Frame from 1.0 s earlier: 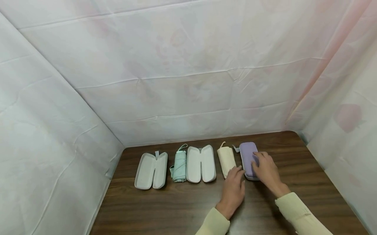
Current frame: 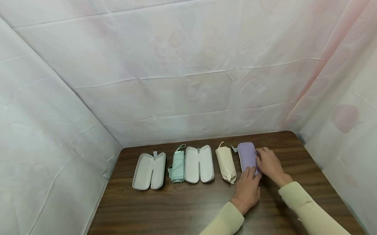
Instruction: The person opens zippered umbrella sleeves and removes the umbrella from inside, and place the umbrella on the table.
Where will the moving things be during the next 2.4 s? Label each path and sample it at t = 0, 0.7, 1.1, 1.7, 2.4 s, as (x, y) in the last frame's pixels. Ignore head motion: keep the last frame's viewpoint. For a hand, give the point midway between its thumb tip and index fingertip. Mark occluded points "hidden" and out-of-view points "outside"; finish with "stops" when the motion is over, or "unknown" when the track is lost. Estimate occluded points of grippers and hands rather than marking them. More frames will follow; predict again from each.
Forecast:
right hand: (257, 154) (256, 149) (253, 147) (250, 145) (249, 150)

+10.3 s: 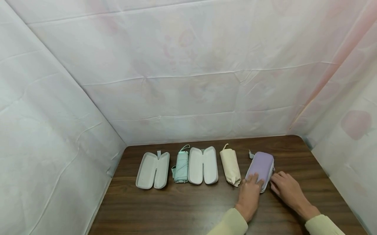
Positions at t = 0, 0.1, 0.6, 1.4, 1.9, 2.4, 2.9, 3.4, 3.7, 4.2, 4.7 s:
right hand: (272, 183) (272, 184) (273, 187) (272, 189) (271, 192) (271, 193) (271, 194) (272, 194) (273, 193) (276, 195) (277, 196)

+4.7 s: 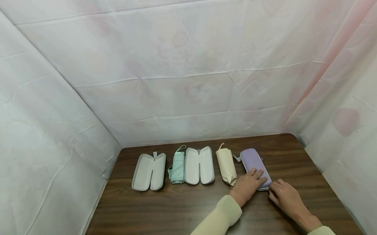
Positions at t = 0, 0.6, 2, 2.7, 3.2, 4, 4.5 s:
right hand: (272, 194) (271, 196) (275, 197) (277, 198) (278, 197) (283, 198) (282, 198)

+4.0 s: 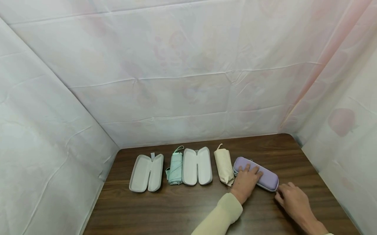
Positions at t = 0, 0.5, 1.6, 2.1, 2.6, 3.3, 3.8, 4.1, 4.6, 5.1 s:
left hand: (259, 177) (260, 178) (259, 177) (259, 179) (258, 179) (256, 179) (255, 180) (255, 180) (252, 182) (252, 182)
right hand: (280, 197) (279, 198) (280, 197) (279, 196) (276, 196) (270, 196) (267, 196) (262, 195) (260, 195) (258, 195)

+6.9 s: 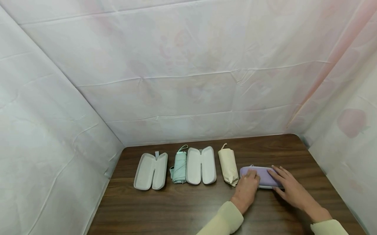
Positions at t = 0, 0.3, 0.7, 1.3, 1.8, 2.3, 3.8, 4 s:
left hand: (256, 182) (256, 183) (256, 182) (257, 182) (258, 180) (260, 180) (262, 177) (262, 176)
right hand: (272, 180) (272, 181) (272, 182) (274, 184) (274, 185) (273, 187) (269, 191) (268, 191)

